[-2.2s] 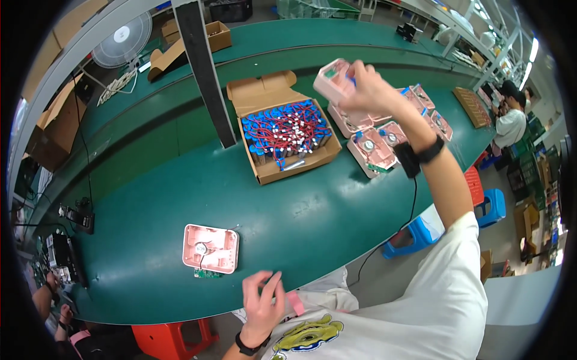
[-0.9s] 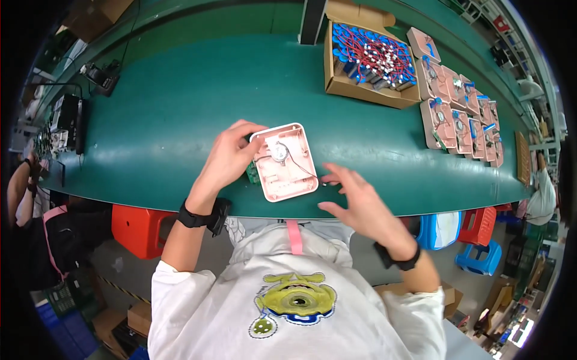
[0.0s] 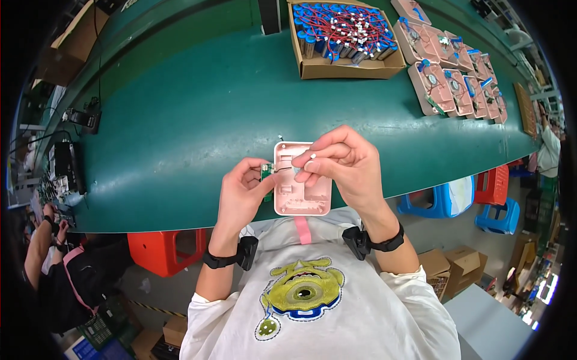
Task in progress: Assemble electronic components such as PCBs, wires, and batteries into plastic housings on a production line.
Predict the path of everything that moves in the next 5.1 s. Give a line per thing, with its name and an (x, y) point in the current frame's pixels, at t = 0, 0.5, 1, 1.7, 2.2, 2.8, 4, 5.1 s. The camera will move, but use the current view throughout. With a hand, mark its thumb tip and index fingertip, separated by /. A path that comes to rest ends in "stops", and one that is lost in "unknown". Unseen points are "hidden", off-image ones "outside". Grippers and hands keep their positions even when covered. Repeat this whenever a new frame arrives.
green circuit board: (267, 178) (270, 181) (275, 173) (280, 178) (279, 176) (281, 180) (275, 174) (281, 175)
left hand: (275, 176)/(270, 164) (278, 178)/(273, 166) (282, 176)/(275, 164) (286, 177)/(280, 167) (285, 176)/(277, 167) (287, 180)/(279, 170) (281, 176)/(275, 165) (286, 177)/(280, 168)
right hand: (311, 159)/(309, 145) (301, 173)/(299, 165) (296, 166)/(298, 161) (297, 172)/(294, 169) (300, 174)/(295, 169) (297, 173)/(297, 168) (386, 91)/(388, 86) (359, 40)/(354, 42)

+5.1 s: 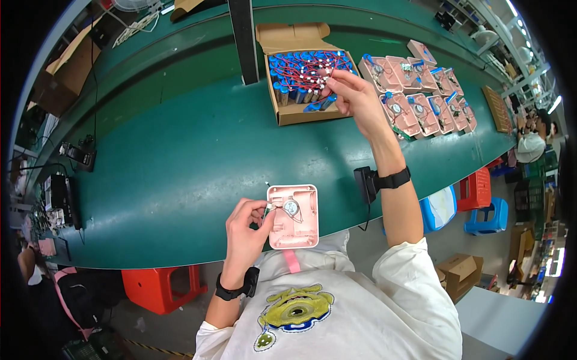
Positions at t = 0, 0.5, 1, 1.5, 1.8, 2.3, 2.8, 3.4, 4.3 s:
green circuit board: (268, 211) (268, 211) (270, 210) (267, 212) (271, 213) (272, 212) (271, 207) (271, 211) (264, 196)
blue battery with red wires: (320, 103) (325, 106) (338, 102) (336, 145) (323, 181) (292, 192) (279, 190) (283, 189) (289, 191)
left hand: (272, 212)/(267, 205) (273, 213)/(266, 205) (274, 213)/(268, 205) (272, 213)/(267, 205) (275, 213)/(270, 206) (277, 211)/(270, 206) (273, 209)/(270, 202) (273, 211)/(272, 201) (269, 196)/(268, 187)
right hand: (327, 85)/(323, 87) (332, 86)/(334, 85) (336, 95)/(336, 86) (338, 104)/(327, 100) (316, 147)/(306, 145) (301, 176)/(293, 171) (282, 206)/(278, 202) (285, 206)/(281, 202) (290, 185)/(281, 178)

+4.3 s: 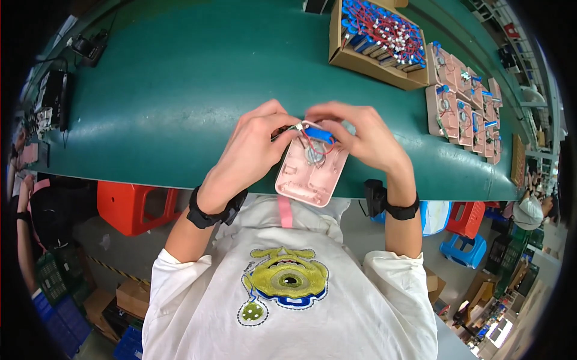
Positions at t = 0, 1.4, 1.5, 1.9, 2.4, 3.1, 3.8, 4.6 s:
pink plastic housing: (313, 165) (286, 155) (282, 152) (281, 157) (283, 150) (287, 151) (290, 162) (293, 163)
green circuit board: (288, 131) (270, 132) (264, 133) (268, 132) (272, 125) (283, 132) (286, 134) (277, 139)
blue battery with red wires: (318, 135) (295, 123) (289, 123) hidden hidden hidden hidden hidden
left hand: (294, 132)/(297, 122) (258, 130)/(259, 117) (256, 130)/(256, 117) (263, 121)/(264, 106) (254, 132)/(256, 102) (270, 144)/(284, 101) (274, 155)/(290, 121) (278, 149)/(282, 122)
right hand: (323, 129)/(314, 118) (293, 133)/(291, 112) (291, 133)/(287, 112) (288, 142)/(275, 126) (301, 134)/(295, 126) (305, 135)/(297, 128) (310, 139)/(304, 132) (306, 147)/(294, 136)

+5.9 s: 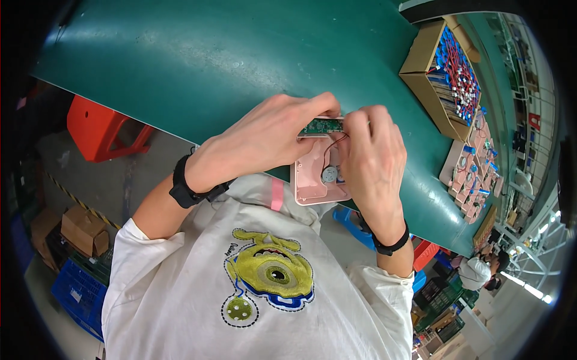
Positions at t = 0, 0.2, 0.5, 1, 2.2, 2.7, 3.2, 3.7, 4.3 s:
pink plastic housing: (322, 162) (326, 161) (326, 161) (327, 161) (328, 165) (318, 167) (309, 147) (319, 142) (332, 153)
green circuit board: (322, 127) (332, 124) (327, 124) (326, 122) (329, 129) (322, 124) (321, 113) (318, 99) (342, 106)
blue battery with red wires: (343, 175) (347, 172) (359, 158) (357, 159) (346, 170) (394, 158) (345, 102) (350, 92) (357, 78)
left hand: (323, 141)/(333, 117) (309, 138)/(322, 131) (305, 137)/(318, 133) (305, 136)/(321, 129) (301, 147)/(326, 134) (298, 138)/(318, 129) (289, 123)/(305, 117) (288, 109)/(308, 97) (318, 122)/(329, 109)
right hand: (340, 139)/(347, 131) (344, 134)/(365, 116) (342, 154)/(366, 130) (353, 162)/(364, 144) (345, 174)/(342, 157) (373, 145)/(380, 132) (359, 171)/(382, 150) (340, 182)/(337, 170) (336, 182)/(340, 165)

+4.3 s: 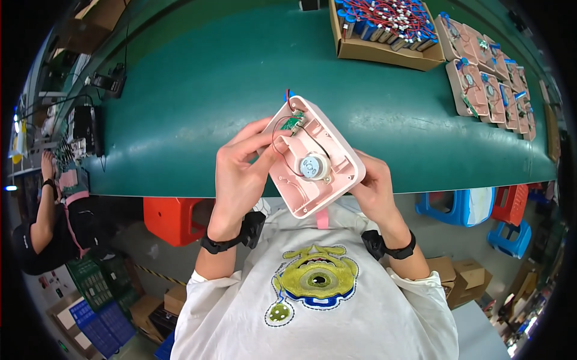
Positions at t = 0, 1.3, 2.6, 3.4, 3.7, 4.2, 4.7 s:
pink plastic housing: (313, 157) (320, 165) (322, 177) (317, 181) (309, 175) (308, 162) (312, 162)
green circuit board: (292, 121) (304, 138) (311, 146) (309, 149) (294, 143) (292, 134) (295, 134)
blue battery with red wires: (291, 94) (305, 111) (327, 122) (339, 134) (343, 137) (337, 164) (332, 156)
left hand: (281, 144)/(286, 129) (293, 159)/(305, 144) (299, 168)/(311, 151) (293, 168)/(306, 154) (284, 163)/(296, 149) (283, 155)/(291, 141) (290, 158)/(296, 142)
right hand: (338, 178)/(333, 163) (337, 157)/(334, 151) (333, 168)/(341, 161) (343, 148)/(325, 131) (345, 147)/(339, 127) (330, 180)/(329, 157) (328, 159)/(324, 138)

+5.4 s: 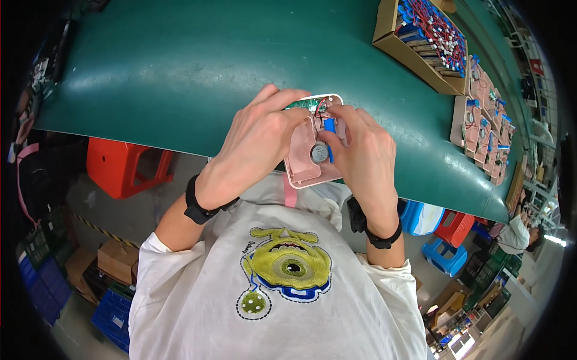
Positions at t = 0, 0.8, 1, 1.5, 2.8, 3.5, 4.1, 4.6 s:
pink plastic housing: (315, 141) (316, 143) (318, 137) (321, 129) (453, 30) (496, 61) stops
blue battery with red wires: (331, 138) (331, 141) (341, 134) (366, 128) hidden (501, 68) stops
pink plastic housing: (465, 123) (465, 123) (465, 123) (465, 123) (465, 123) (460, 118) (427, 149) (370, 142)
green circuit board: (464, 139) (464, 139) (464, 139) (464, 139) hidden (458, 135) (409, 147) (345, 120)
blue battery with red wires: (472, 103) (472, 103) (472, 103) (472, 103) hidden (469, 100) (448, 138) (401, 138)
left hand: (289, 126)/(303, 117) (291, 123)/(300, 113) (288, 119)/(298, 109) (300, 124)/(306, 115) (296, 143)/(301, 126) (294, 144)/(303, 133) (343, 169)/(358, 139) (329, 169)/(343, 96)
right hand: (326, 132)/(330, 113) (330, 137)/(342, 111) (319, 156)/(350, 114) (301, 166)/(345, 122) (441, 27)/(456, 33) (446, 144)/(460, 136) (396, 160)/(409, 159) (345, 166)/(358, 153)

